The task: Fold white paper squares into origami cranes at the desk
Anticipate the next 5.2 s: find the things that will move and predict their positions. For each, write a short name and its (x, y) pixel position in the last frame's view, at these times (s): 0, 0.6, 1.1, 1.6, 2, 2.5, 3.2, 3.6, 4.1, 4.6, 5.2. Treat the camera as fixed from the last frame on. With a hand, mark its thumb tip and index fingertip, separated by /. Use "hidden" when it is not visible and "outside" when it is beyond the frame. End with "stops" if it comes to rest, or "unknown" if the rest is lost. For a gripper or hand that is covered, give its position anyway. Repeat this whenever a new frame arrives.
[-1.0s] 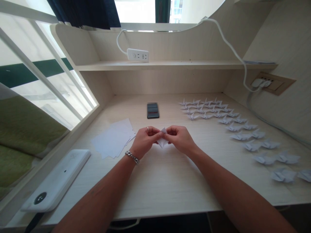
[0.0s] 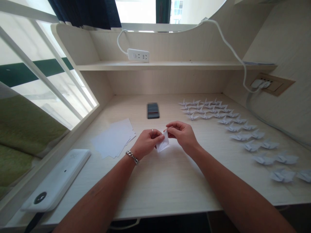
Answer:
partly folded white origami paper: (163, 142) (164, 143) (162, 134) stops
left hand: (167, 137)/(163, 141) (167, 138)/(164, 141) (167, 137)/(163, 133) (167, 139)/(163, 130) (168, 143)/(164, 127) (165, 133)/(162, 131) (161, 132)/(161, 131) (163, 132)/(159, 126) (163, 133)/(162, 134) (162, 132)/(163, 130) (159, 130)/(161, 126)
right hand: (167, 128)/(167, 127) (165, 131)/(165, 128) (162, 134)/(163, 128) (163, 131)/(163, 131) (164, 129)/(165, 129) (163, 132)/(163, 131) (167, 129)/(165, 129) (162, 134)/(167, 132) (162, 134)/(164, 131) (162, 131)/(165, 134) (164, 129)/(162, 133)

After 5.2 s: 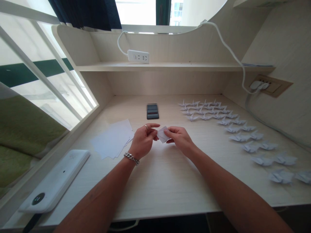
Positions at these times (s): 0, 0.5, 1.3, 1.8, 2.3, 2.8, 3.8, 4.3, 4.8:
partly folded white origami paper: (163, 135) (161, 135) (162, 130) (163, 131) (162, 132) (161, 128) (160, 132) (159, 138) (159, 136)
left hand: (158, 131)/(160, 127) (159, 133)/(159, 128) (163, 129)/(160, 128) (163, 131)/(160, 127) (159, 129)/(160, 127) (158, 129)/(158, 125) (161, 132)/(159, 131) (162, 137)/(162, 132) (162, 135)/(160, 133)
right hand: (163, 130)/(161, 134) (162, 134)/(162, 139) (163, 132)/(159, 128) (165, 132)/(160, 127) (165, 132)/(158, 128) (167, 128)/(164, 124) (165, 130)/(163, 127) (163, 131)/(163, 133) (164, 134)/(162, 132)

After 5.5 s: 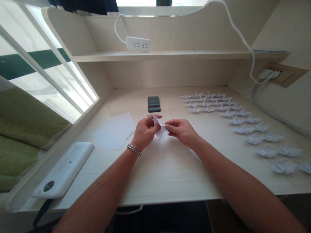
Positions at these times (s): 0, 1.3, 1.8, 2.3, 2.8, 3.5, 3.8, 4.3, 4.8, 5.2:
left hand: (162, 125)/(162, 118) (163, 125)/(158, 119) (164, 127)/(163, 120) (164, 126)/(163, 121) (166, 125)/(165, 124) (166, 129)/(166, 123) (167, 132)/(166, 121) (169, 133)/(165, 119) stops

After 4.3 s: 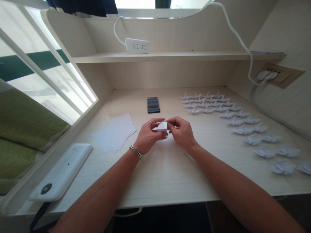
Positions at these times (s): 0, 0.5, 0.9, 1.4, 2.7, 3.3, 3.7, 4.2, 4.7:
left hand: (168, 134)/(165, 120) (170, 134)/(166, 120) (169, 134)/(166, 121) (168, 138)/(167, 121) (165, 132)/(164, 119) (167, 130)/(163, 118) (165, 129)/(166, 119) (166, 130)/(165, 123) (167, 126)/(163, 126)

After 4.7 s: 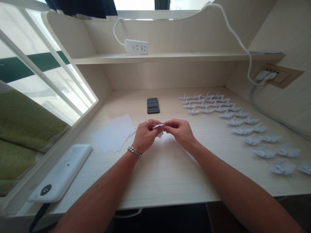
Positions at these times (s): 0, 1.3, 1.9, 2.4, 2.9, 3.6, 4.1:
partly folded white origami paper: (159, 129) (162, 128) (166, 128) (163, 128) (162, 128) (165, 135) (165, 132)
left hand: (166, 127)/(162, 126) (161, 121)/(162, 126) (165, 125)/(164, 128) (164, 125)/(162, 127) (166, 127)/(162, 128) (167, 133)/(164, 136) (167, 133)/(164, 136)
right hand: (162, 127)/(163, 125) (162, 126)/(163, 128) (163, 126)/(166, 129) (163, 124)/(163, 127) (163, 124)/(162, 128) (163, 126)/(163, 127) (166, 120)/(166, 124)

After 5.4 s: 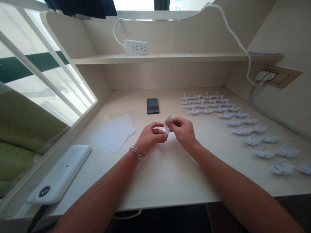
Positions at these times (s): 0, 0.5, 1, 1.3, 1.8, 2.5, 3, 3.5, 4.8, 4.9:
partly folded white origami paper: (168, 125) (166, 126) (165, 129) (163, 131) (164, 126) (164, 129) (164, 131) (164, 130) (162, 126) (161, 125)
left hand: (170, 136)/(165, 127) (172, 137)/(166, 129) (165, 128)/(162, 125) (163, 129)/(161, 127) (166, 130)/(163, 130) (164, 128)/(162, 132) (162, 131)/(161, 134) (161, 128)/(164, 127) (160, 128)/(156, 123) (160, 126)/(154, 121)
right hand: (166, 121)/(166, 123) (164, 123)/(165, 125) (163, 127)/(163, 126) (165, 126)/(163, 126) (164, 127)/(169, 124) (163, 127)/(165, 128) (163, 127)/(163, 131) (164, 125)/(165, 129) (162, 128)/(162, 127) (162, 128)/(162, 127)

